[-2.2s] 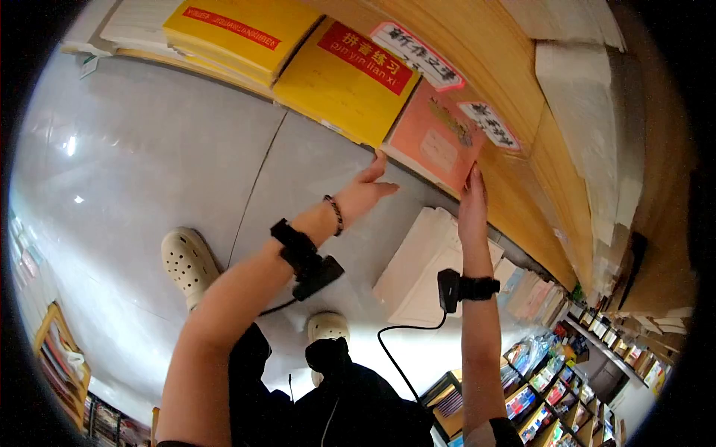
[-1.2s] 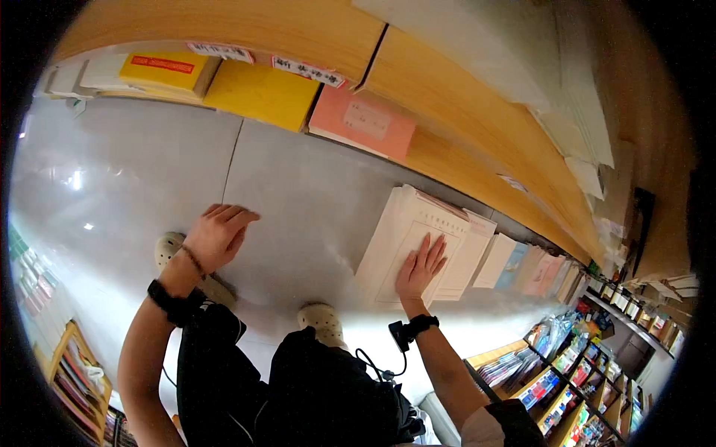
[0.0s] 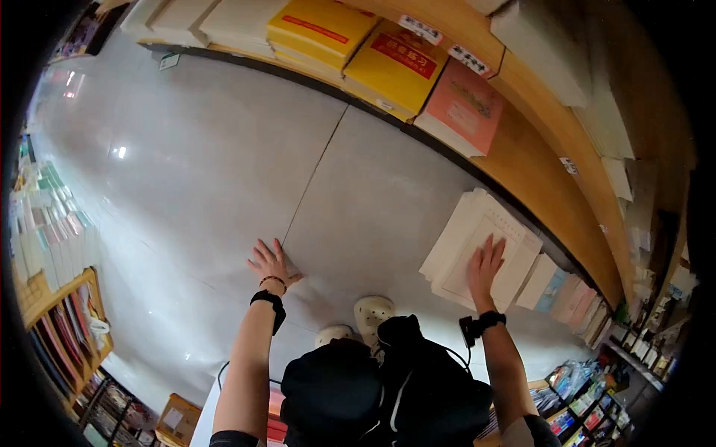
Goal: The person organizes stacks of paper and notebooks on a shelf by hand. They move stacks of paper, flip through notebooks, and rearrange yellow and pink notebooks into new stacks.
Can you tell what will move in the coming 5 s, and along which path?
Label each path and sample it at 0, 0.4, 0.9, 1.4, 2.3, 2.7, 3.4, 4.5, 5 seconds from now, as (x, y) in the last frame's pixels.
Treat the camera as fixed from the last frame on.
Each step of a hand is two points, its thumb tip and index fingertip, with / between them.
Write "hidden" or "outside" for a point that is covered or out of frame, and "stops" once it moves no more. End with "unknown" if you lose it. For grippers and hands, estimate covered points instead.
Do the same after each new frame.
large stack of red-grid calligraphy paper: (475, 248) (475, 248) (475, 248) (475, 248) (477, 253) (475, 253) (473, 253) (461, 252) (460, 252)
left hand: (305, 278)/(275, 240) (304, 272)/(273, 239) (299, 271)/(275, 240) (327, 253)/(309, 237) (466, 288)/(460, 289) (469, 288)/(463, 291) (469, 296)/(464, 290) (463, 295)/(458, 294) (453, 290)/(448, 287)
right hand: (479, 251)/(492, 235) (461, 293)/(475, 267) (469, 305)/(477, 266) (520, 229)/(516, 224) (515, 211)/(506, 215) (510, 208)/(502, 206) (508, 204)/(508, 196) (531, 225)/(525, 210) (503, 201)/(499, 194)

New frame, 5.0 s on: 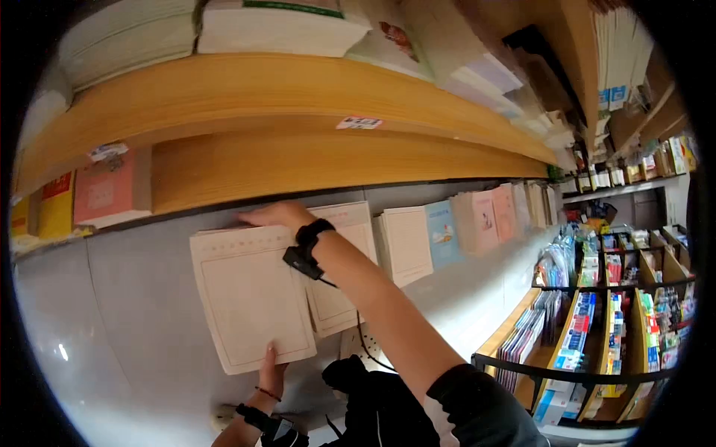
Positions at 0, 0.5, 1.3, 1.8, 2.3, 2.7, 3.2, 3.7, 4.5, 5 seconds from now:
large stack of red-grid calligraphy paper: (254, 297) (254, 299) (255, 305) (257, 301) (252, 304) (256, 301) (245, 304) (216, 229) (209, 216) (217, 216)
left hand: (269, 345)/(277, 338) (270, 345)/(271, 338) (274, 352)/(277, 348) (275, 353)/(278, 346) (277, 355)/(277, 346) (266, 356)/(268, 348) (235, 354)/(241, 344) (203, 300)/(207, 289) (166, 302)/(193, 278) (185, 309)/(200, 277)
right hand: (234, 216)/(249, 204) (236, 221)/(252, 210) (236, 221)/(248, 219) unknown

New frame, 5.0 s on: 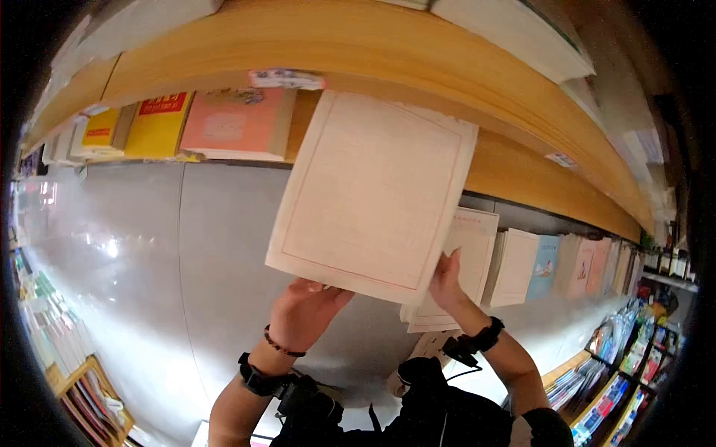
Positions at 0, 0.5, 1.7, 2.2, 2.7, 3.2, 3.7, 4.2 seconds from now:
large stack of red-grid calligraphy paper: (375, 192) (352, 146) (342, 132) (342, 118) (338, 117) (346, 114) (342, 116) (352, 114)
left hand: (314, 286)/(337, 254) (310, 228)/(331, 197) (308, 206)/(280, 173) (286, 170)/(284, 154) (306, 191)/(275, 143) (309, 195)/(281, 149) (307, 193)/(274, 143) (312, 203)/(279, 148)
right hand: (460, 241)/(420, 235) (451, 156)/(415, 162) (393, 196)/(409, 165) (389, 175)/(411, 161) (399, 172)/(412, 141) (403, 168)/(404, 159) (385, 194)/(402, 155) (375, 204)/(398, 165)

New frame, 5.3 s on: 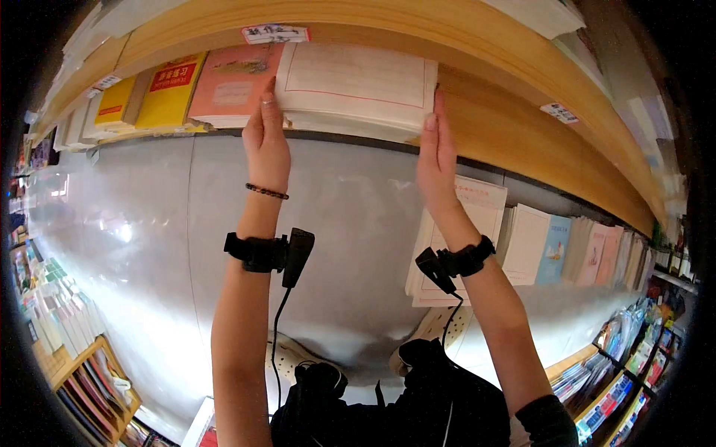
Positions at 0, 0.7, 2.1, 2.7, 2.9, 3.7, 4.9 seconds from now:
stack of writing pads with pink binding: (459, 240) (459, 240) (462, 241) (444, 231) (442, 233) (452, 247) (455, 257)
left hand: (266, 95)/(274, 78) (272, 97)/(271, 82) (422, 280)/(411, 249) (395, 263)/(388, 238) (393, 261)/(388, 237) (411, 280)/(395, 255) (387, 277)/(377, 230)
right hand: (432, 119)/(442, 87) (417, 127)/(440, 93) (497, 239)/(491, 240) (491, 228)/(474, 233) (481, 242)/(468, 242) (473, 267)/(470, 256) (486, 291)/(498, 259)

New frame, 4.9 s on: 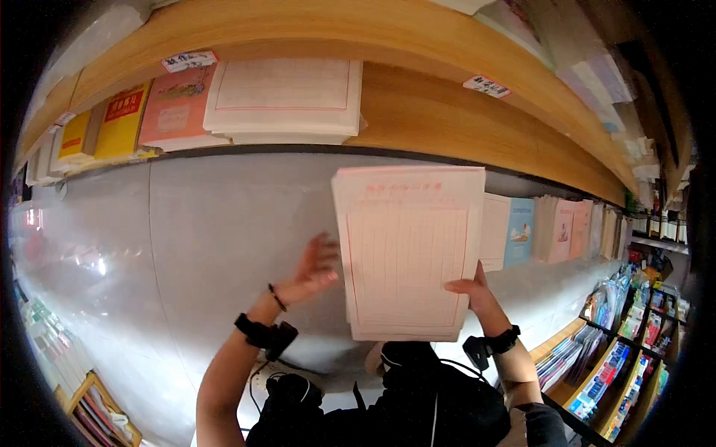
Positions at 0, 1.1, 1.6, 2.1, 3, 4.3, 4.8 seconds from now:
stack of writing pads with pink binding: (407, 253) (341, 258) (346, 260) (346, 258) (345, 252) (342, 245) (342, 242)
left hand: (337, 280)/(325, 235) (282, 268)/(275, 249) (282, 266)/(275, 248) (280, 263)/(273, 244) (270, 255)/(273, 242) (296, 259)/(275, 234) (296, 263)/(276, 236)
right hand: (445, 282)/(456, 249) (364, 283)/(347, 246) (439, 234)/(416, 225) (449, 247)/(419, 242) (433, 228)/(416, 222) (429, 204)/(400, 197) (422, 250)/(445, 202)

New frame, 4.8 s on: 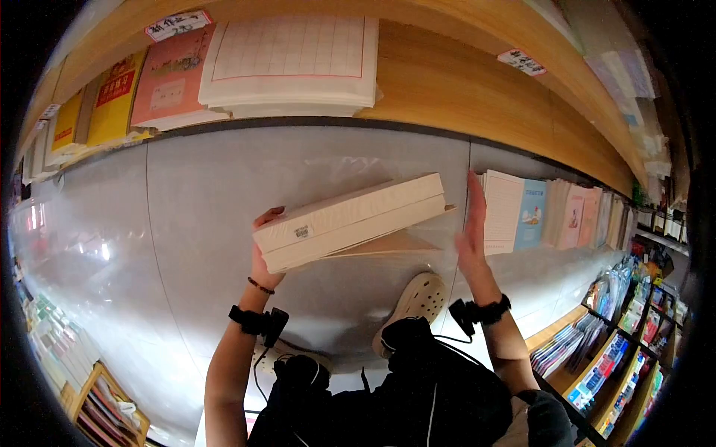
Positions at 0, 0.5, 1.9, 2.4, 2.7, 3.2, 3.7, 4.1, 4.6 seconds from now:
stack of writing pads with pink binding: (351, 221) (353, 223) (352, 225) (351, 228) (351, 226) (350, 222) (351, 225) (425, 228) (477, 162)
left hand: (302, 243)/(280, 215) (301, 245)/(281, 216) (308, 249)/(287, 219) (306, 244)/(278, 210) (294, 232)/(275, 209) (305, 242)/(279, 214) (296, 247)/(288, 223) (382, 261)/(367, 203) (434, 96)/(410, 113)
right hand: (439, 233)/(463, 182) (414, 229)/(432, 178) (402, 226)/(423, 170) (401, 224)/(415, 180) (401, 224)/(412, 181) (401, 224)/(406, 176) (408, 223)/(410, 194) (463, 273)/(467, 244) (513, 211)/(498, 196)

